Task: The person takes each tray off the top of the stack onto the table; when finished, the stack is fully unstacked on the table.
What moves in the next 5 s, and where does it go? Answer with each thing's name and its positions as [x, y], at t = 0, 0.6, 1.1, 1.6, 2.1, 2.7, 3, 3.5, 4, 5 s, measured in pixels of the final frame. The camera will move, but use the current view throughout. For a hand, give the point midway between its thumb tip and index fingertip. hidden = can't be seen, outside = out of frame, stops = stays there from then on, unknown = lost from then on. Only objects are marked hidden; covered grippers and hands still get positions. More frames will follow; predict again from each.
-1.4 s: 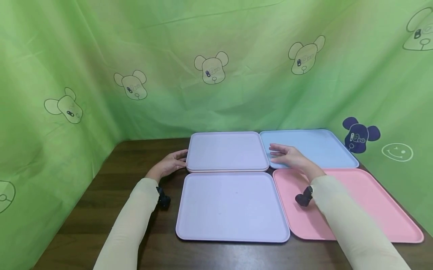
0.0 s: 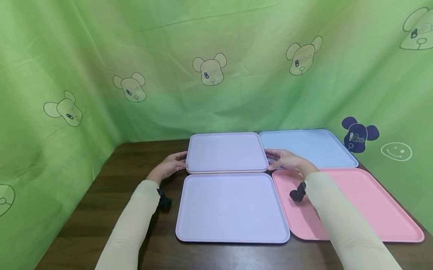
lavender plastic tray: [227, 151] [226, 151] [225, 151] [221, 149] [221, 149] [214, 148] [205, 148] [185, 146] [164, 148] [143, 160]
left hand: [199, 159] [200, 158] [199, 157] [195, 153] [194, 154] [187, 153] [178, 154] [158, 156] [135, 159] [112, 170]

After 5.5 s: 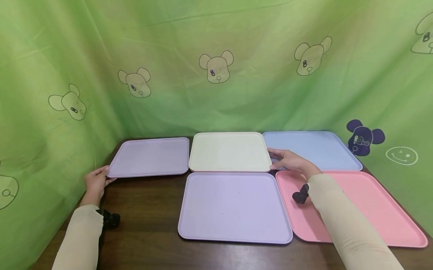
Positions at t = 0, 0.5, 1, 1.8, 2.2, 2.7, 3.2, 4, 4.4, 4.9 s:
lavender plastic tray: [151, 157] [152, 156] [153, 154] [155, 152] [156, 153] [157, 155] [162, 155] stops
left hand: [120, 168] [123, 169] [128, 168] [131, 167] [131, 168] [130, 167] [140, 157] [187, 152] [199, 152] [203, 153]

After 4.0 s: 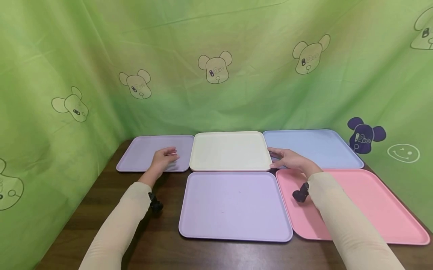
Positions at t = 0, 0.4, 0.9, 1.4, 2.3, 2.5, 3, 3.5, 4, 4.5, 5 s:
cream white plastic tray: [230, 151] [230, 151] [230, 151] [230, 151] [230, 150] [230, 150] [229, 149] [227, 148] [215, 147] [199, 148] [180, 156]
left hand: [188, 152] [199, 152] [204, 152] [205, 153] [204, 152] [205, 151] [204, 149] [202, 145] [188, 145] [170, 147] [151, 156]

